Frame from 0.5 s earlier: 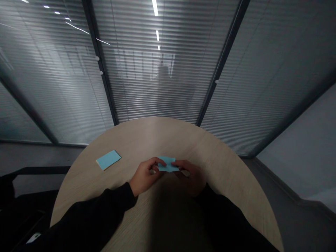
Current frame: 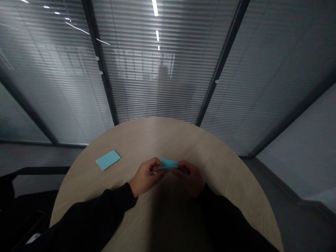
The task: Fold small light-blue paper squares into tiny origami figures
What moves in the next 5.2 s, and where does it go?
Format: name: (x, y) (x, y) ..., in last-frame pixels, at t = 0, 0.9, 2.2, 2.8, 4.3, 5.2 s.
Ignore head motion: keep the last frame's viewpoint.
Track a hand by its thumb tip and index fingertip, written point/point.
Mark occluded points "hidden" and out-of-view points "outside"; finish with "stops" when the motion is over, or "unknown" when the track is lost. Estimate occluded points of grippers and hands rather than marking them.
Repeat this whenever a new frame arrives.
folded light-blue paper square: (169, 164) (168, 165) (165, 169) (166, 174) (170, 167) (167, 167)
left hand: (166, 170)/(164, 169) (166, 167)/(164, 170) (168, 172)/(167, 174) (169, 180)/(165, 183) (169, 172)/(169, 182) (169, 174)/(168, 183)
right hand: (172, 169)/(175, 170) (173, 166)/(172, 164) (172, 167)/(172, 169) (170, 171)/(171, 172) (171, 168)/(173, 173) (174, 165)/(172, 166)

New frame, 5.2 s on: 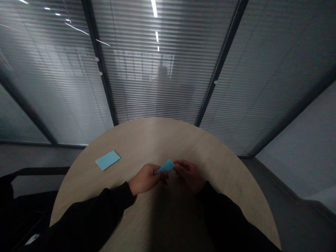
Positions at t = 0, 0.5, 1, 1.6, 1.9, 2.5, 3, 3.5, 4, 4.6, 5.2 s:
left hand: (169, 173)/(167, 182) (168, 173)/(167, 180) (167, 173)/(167, 179) (168, 173)/(167, 179) (167, 172)/(167, 176) (163, 169)/(163, 176) (163, 166)/(163, 170) (163, 165)/(163, 166) (165, 166)/(164, 165) (163, 166)/(162, 158) (162, 165)/(163, 156)
right hand: (173, 164)/(171, 166) (171, 167)/(172, 173) (170, 168)/(172, 171) (170, 170)/(172, 173) (169, 171)/(170, 173) (169, 168)/(172, 174) (171, 164)/(173, 169) (173, 166)/(174, 169) (168, 169)/(169, 169) (168, 173)/(167, 166) (166, 178)/(163, 169)

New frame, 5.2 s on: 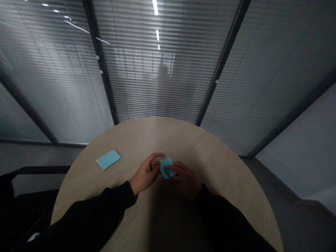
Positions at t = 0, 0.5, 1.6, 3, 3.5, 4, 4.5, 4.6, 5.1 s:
folded light-blue paper square: (167, 168) (169, 165) (170, 167) (174, 160) (175, 160) (176, 161) (174, 163) (174, 163) (167, 166)
left hand: (163, 165)/(165, 156) (163, 169)/(163, 171) (168, 171)/(168, 167) (168, 168)/(171, 164) (169, 179)/(176, 164) (166, 177)/(173, 162) (170, 171)/(175, 163) (170, 171)/(174, 165) (166, 163)/(168, 165)
right hand: (167, 177)/(165, 169) (169, 179)/(168, 169) (171, 171)/(170, 168) (176, 162)/(176, 166) (175, 163)/(176, 165) (176, 163)/(177, 163) (173, 165)/(174, 166) (173, 165)/(173, 166) (174, 165)/(171, 167)

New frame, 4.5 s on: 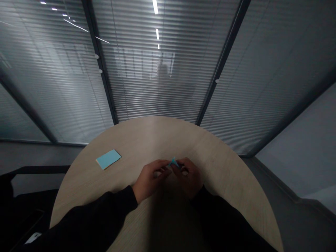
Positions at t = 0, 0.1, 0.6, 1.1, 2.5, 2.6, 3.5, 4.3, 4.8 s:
folded light-blue paper square: (174, 162) (173, 163) (167, 165) (167, 166) (168, 167) (168, 167) (170, 169) (169, 171) (169, 174)
left hand: (170, 171)/(174, 163) (169, 170)/(174, 164) (166, 163)/(168, 165) (167, 166)/(167, 168) (166, 166)/(165, 165) (167, 166)/(165, 165) (166, 167)/(166, 164) (166, 168)/(165, 172) (168, 170)/(166, 176)

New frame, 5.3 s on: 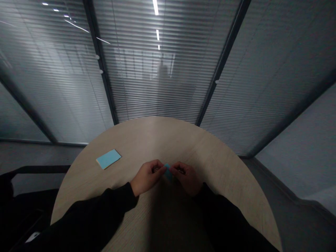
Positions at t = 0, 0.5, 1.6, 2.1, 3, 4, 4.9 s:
left hand: (168, 167)/(164, 173) (166, 164)/(165, 166) (167, 167)/(166, 166) (168, 169)/(168, 167) (168, 168)/(169, 168) (168, 167)/(168, 168) (168, 167)/(167, 170)
right hand: (170, 168)/(171, 172) (170, 168)/(171, 168) (171, 171)/(170, 165) (171, 169)/(169, 168) (170, 168)/(173, 162) (169, 168)/(168, 170) (168, 170)/(167, 175)

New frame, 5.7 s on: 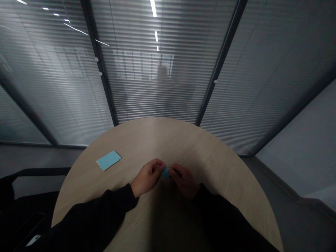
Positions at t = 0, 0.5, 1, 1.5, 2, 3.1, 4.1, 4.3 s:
folded light-blue paper square: (165, 172) (166, 167) stops
left hand: (166, 166)/(165, 169) (164, 166)/(163, 166) (165, 170)/(166, 167) (167, 170)/(166, 167) (166, 167)/(166, 168) (166, 168)/(167, 165) (167, 168)/(164, 159) (167, 168)/(164, 161)
right hand: (168, 169)/(169, 177) (171, 172)/(169, 169) (170, 171)/(169, 166) (169, 171)/(169, 167) (169, 172)/(169, 167) (170, 168)/(170, 169) (169, 168)/(176, 165) (171, 167)/(174, 165)

